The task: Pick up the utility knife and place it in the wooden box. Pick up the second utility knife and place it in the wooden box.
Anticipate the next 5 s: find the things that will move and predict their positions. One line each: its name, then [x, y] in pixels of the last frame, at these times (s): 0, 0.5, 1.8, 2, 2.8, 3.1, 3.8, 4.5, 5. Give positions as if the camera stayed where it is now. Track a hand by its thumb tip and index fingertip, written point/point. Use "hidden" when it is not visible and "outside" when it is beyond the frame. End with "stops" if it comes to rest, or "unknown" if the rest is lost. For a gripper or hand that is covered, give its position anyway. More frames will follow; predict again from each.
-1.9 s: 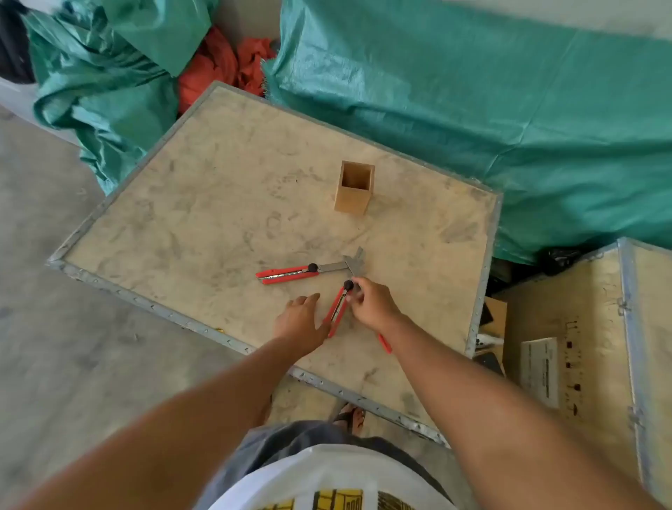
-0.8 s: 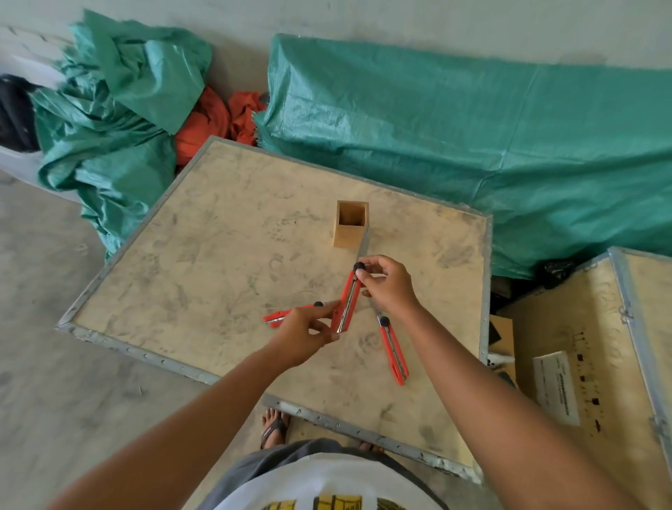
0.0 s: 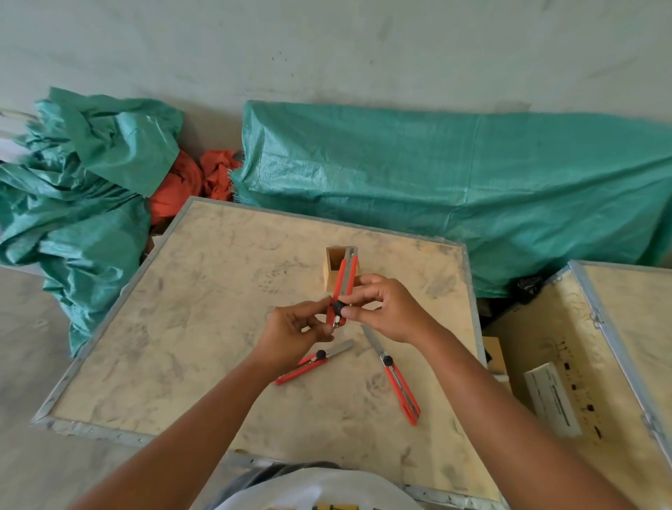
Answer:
red utility knife: [344, 285] [340, 279] [365, 232] [362, 237] [354, 246] stops
red utility knife: [307, 365] [307, 365] [307, 365] [307, 365] [307, 365] [307, 365] [301, 369] [345, 302] [382, 241]
left hand: [329, 329]/[335, 299] [326, 329]/[331, 297] [346, 270]/[327, 236] [338, 272]/[330, 246] [335, 270]/[328, 246] [320, 311]/[314, 293] [287, 389]/[293, 376] [326, 339]/[332, 311] [378, 291]/[370, 262]
right hand: [345, 311]/[339, 298] [335, 310]/[332, 294] [368, 241]/[364, 232] [365, 245]/[361, 236] [362, 258]/[360, 247] [343, 303]/[343, 295] [315, 357]/[319, 351] [354, 283]/[353, 275] [383, 269]/[374, 255]

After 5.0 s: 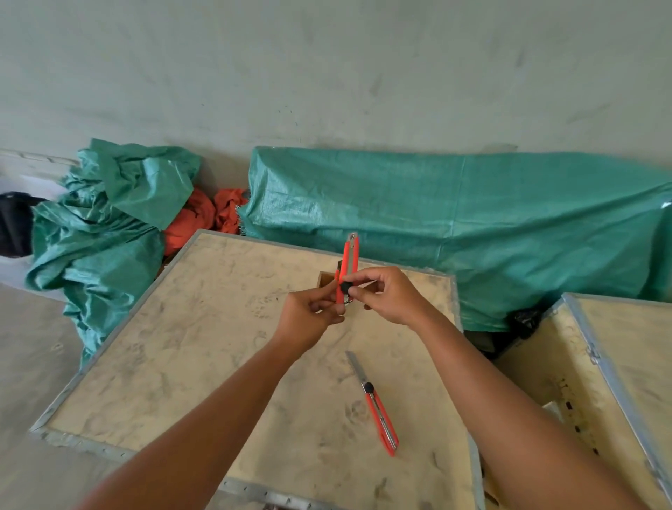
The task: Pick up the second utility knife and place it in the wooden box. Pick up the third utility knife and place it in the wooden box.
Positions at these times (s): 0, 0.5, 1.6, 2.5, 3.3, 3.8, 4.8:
red utility knife: [349, 266] [360, 264] [343, 253] [329, 271] [340, 288] stops
red utility knife: [379, 413] [379, 413] [379, 413] [379, 413] [379, 413] [379, 412] [358, 321]
left hand: [343, 312]/[338, 286] [354, 309]/[350, 280] [321, 285]/[314, 261] [323, 295]/[319, 278] [351, 359]/[340, 341] [386, 434]/[377, 415] [345, 353]/[349, 328]
right hand: [349, 292]/[342, 279] [356, 291]/[359, 280] [343, 264]/[342, 251] [335, 283]/[327, 273] [372, 342]/[366, 335] [374, 394]/[366, 383] [368, 301]/[362, 293]

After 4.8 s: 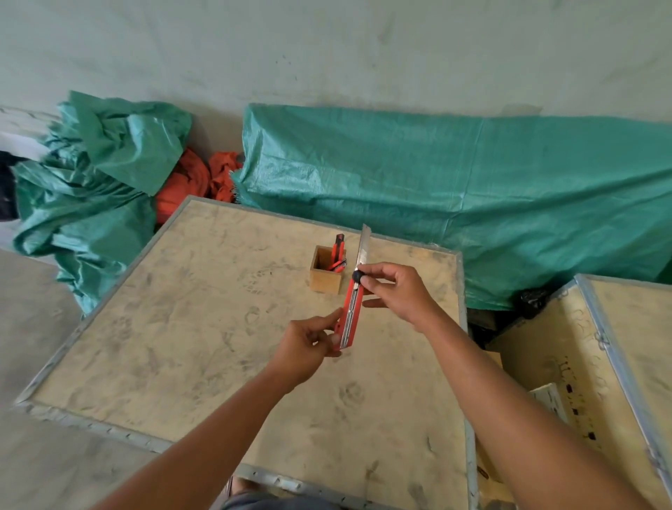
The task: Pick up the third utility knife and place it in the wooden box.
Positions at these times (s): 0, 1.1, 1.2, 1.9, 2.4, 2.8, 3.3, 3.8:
red utility knife: [353, 303] [349, 269] [349, 269] [343, 263] [339, 245] [339, 235] [331, 243] [331, 246]
left hand: [338, 338]/[343, 311] [336, 303]/[342, 280] [335, 304]/[342, 281] [329, 298]/[334, 274] [319, 272]/[325, 254] [320, 262]/[311, 238] [315, 269]/[317, 258] [316, 267]/[311, 255]
right hand: [365, 282]/[359, 272] [343, 299]/[350, 285] [344, 301]/[343, 278] [339, 283]/[343, 277] [342, 252]/[342, 240] [342, 243]/[339, 234] [333, 250]/[330, 241] [333, 255]/[331, 245]

